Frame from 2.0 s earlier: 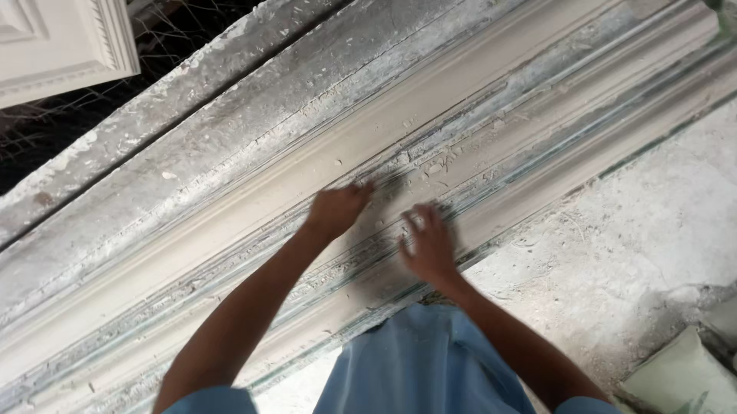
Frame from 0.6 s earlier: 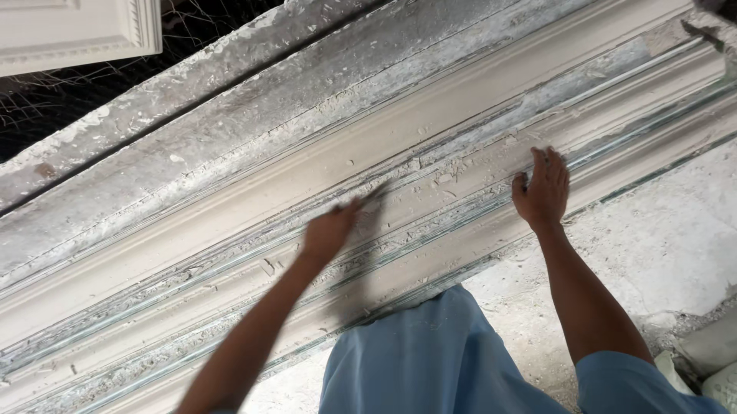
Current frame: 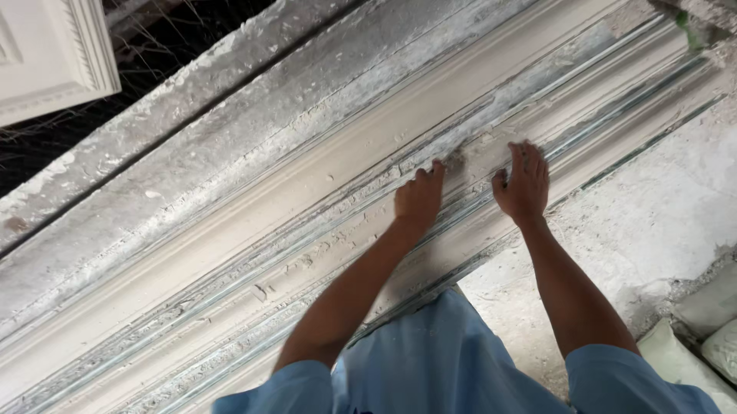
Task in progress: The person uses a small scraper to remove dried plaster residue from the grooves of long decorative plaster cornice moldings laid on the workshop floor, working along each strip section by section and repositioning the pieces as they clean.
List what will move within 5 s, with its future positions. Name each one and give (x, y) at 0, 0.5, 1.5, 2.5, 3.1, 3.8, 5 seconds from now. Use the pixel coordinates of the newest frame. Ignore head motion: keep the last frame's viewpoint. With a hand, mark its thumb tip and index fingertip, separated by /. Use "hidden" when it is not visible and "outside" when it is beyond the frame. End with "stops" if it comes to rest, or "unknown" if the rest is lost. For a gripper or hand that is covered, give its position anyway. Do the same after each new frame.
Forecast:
small metal scraper with purple handle: (444, 167) (410, 192) (406, 185) (453, 145) (505, 112) (487, 141) (504, 113)
left hand: (429, 183)/(432, 160) (384, 214)/(394, 198) (380, 208)/(388, 189) (445, 164)/(438, 157) (494, 132)/(485, 120) (462, 174)/(473, 153) (492, 129)/(484, 122)
right hand: (504, 169)/(513, 139) (499, 173)/(511, 143) (528, 154)/(536, 127) (578, 117)/(597, 87) (579, 114)/(599, 83) (577, 121)/(599, 89) (579, 119)/(602, 88)

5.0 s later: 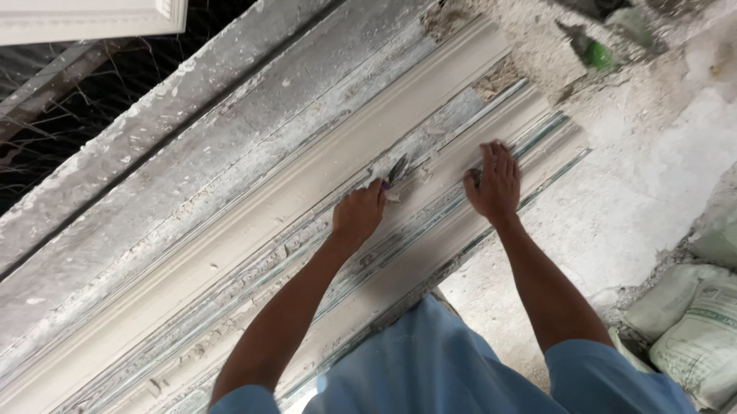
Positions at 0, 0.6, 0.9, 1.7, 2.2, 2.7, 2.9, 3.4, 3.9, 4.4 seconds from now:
small metal scraper with purple handle: (390, 177) (391, 179) (384, 189) (430, 164) (400, 179) (384, 186) (436, 144) (396, 177) (397, 175) (428, 148)
left hand: (380, 195)/(375, 186) (377, 193)/(375, 182) (378, 209)/(379, 189) (410, 186)/(415, 170) (383, 206)/(386, 187) (375, 205)/(377, 189) (424, 168)/(424, 162) (389, 197)/(393, 176) (385, 197)/(390, 178) (420, 164)/(425, 146)
right hand: (471, 172)/(486, 143) (471, 173)/(485, 145) (470, 178)/(485, 150) (470, 182)/(484, 155) (468, 181)/(481, 154) (465, 181)/(477, 155) (458, 185)/(472, 160) (519, 128)/(530, 111) (518, 130)/(527, 118) (515, 129)/(524, 117)

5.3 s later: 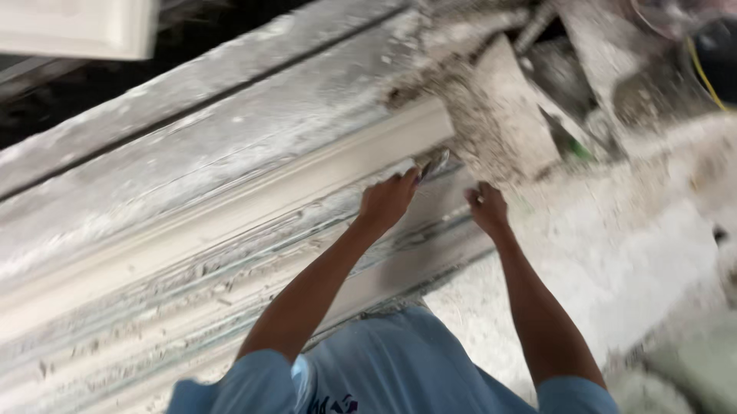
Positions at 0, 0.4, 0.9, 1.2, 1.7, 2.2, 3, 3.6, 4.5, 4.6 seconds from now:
small metal scraper with purple handle: (427, 168) (181, 310) (188, 387) outside outside outside outside outside outside outside
long plaster cornice molding with blue-green edges: (259, 283) (210, 285) outside stops
left hand: (421, 185)/(422, 170) (200, 327)/(181, 323) (213, 402)/(200, 397) outside outside outside outside outside outside outside
right hand: (462, 184)/(474, 178) (458, 168)/(471, 171) (295, 267)/(292, 245) (178, 411)/(189, 404) outside outside outside outside outside outside

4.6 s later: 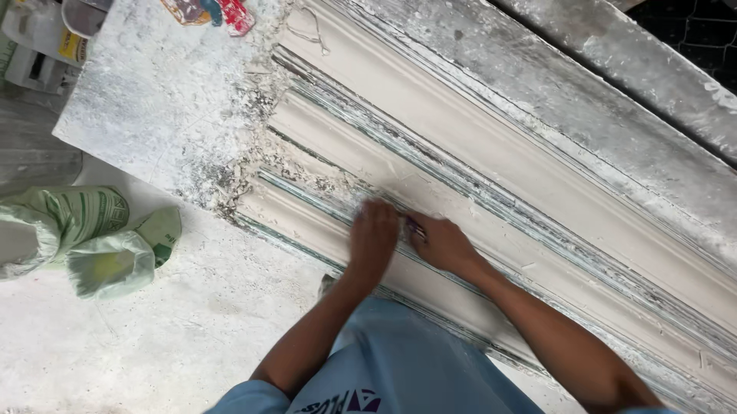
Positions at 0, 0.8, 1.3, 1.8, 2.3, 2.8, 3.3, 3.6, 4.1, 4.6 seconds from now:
small metal scraper with purple handle: (407, 222) (370, 199) (369, 199) (302, 165) (322, 159) (341, 169) (374, 187) (373, 191) (419, 220) (381, 194)
left hand: (377, 210)/(370, 198) (363, 204)/(359, 194) (360, 217)/(349, 196) (291, 181)/(289, 169) (289, 153)/(325, 151) (329, 162)/(339, 161) (340, 182)/(362, 180) (357, 192)/(386, 193) (392, 219)/(413, 214) (351, 195)/(384, 189)
right hand: (399, 229)/(392, 206) (389, 216)/(383, 194) (370, 228)/(376, 208) (454, 259)/(474, 238) (459, 260)/(488, 253) (466, 266)/(495, 257) (486, 280)/(514, 278) (489, 289)/(517, 287) (481, 288)/(512, 287) (481, 283)/(508, 285)

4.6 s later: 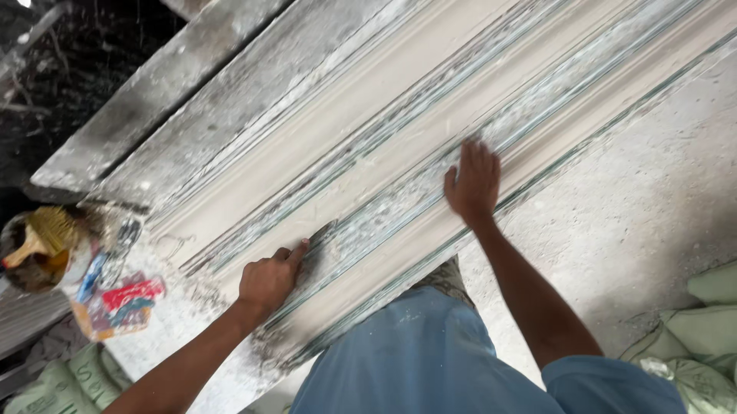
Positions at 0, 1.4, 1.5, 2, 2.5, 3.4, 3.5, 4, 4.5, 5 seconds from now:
small metal scraper with purple handle: (316, 237) (456, 127) (443, 138) (482, 108) (495, 90) (474, 119) (484, 111) (494, 103) (502, 97) (521, 82)
left hand: (304, 264)/(312, 233) (442, 141)/(451, 128) (421, 162)/(432, 143) (461, 130)/(473, 108) (482, 104)/(480, 95) (460, 144)/(470, 113) (484, 126)/(489, 95) (491, 125)/(495, 96) (490, 125)/(495, 96) (503, 112)/(508, 85)
right hand: (455, 168)/(468, 141) (529, 108)/(545, 81) (530, 106)/(546, 79) (530, 106)/(544, 80) (522, 126)/(536, 98) (648, 14)/outside (649, 12)/outside (650, 10)/outside (646, 19)/outside (664, 14)/outside

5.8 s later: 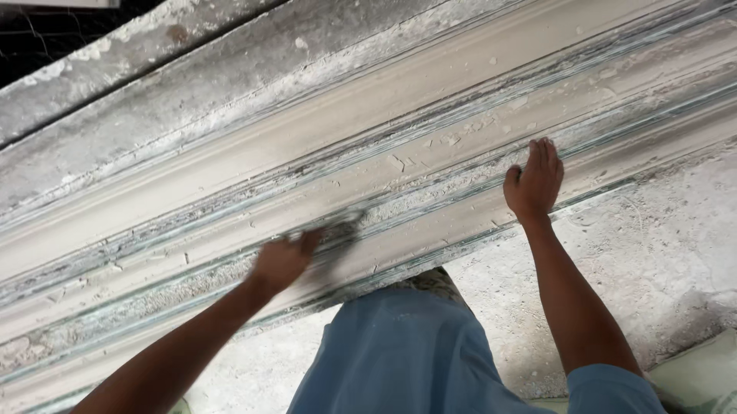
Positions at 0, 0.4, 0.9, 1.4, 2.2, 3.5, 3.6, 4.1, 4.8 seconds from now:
small metal scraper with purple handle: (334, 230) (396, 206) (442, 175) (455, 161) (465, 172) (477, 167) (472, 171) (522, 153) (609, 119)
left hand: (322, 242)/(336, 214) (366, 224)/(374, 210) (419, 188)/(426, 177) (427, 177)/(429, 163) (424, 197)/(436, 178) (449, 186)/(467, 162) (478, 181)/(494, 153) (518, 166)/(522, 144) (579, 141)/(589, 121)
right hand: (517, 164)/(533, 136) (521, 163)/(534, 137) (519, 164)/(525, 149) (615, 116)/(640, 82) (649, 99)/(651, 87) (684, 82)/(700, 46) (684, 83)/(700, 46) (689, 84)/(699, 50) (713, 77)/(712, 44)

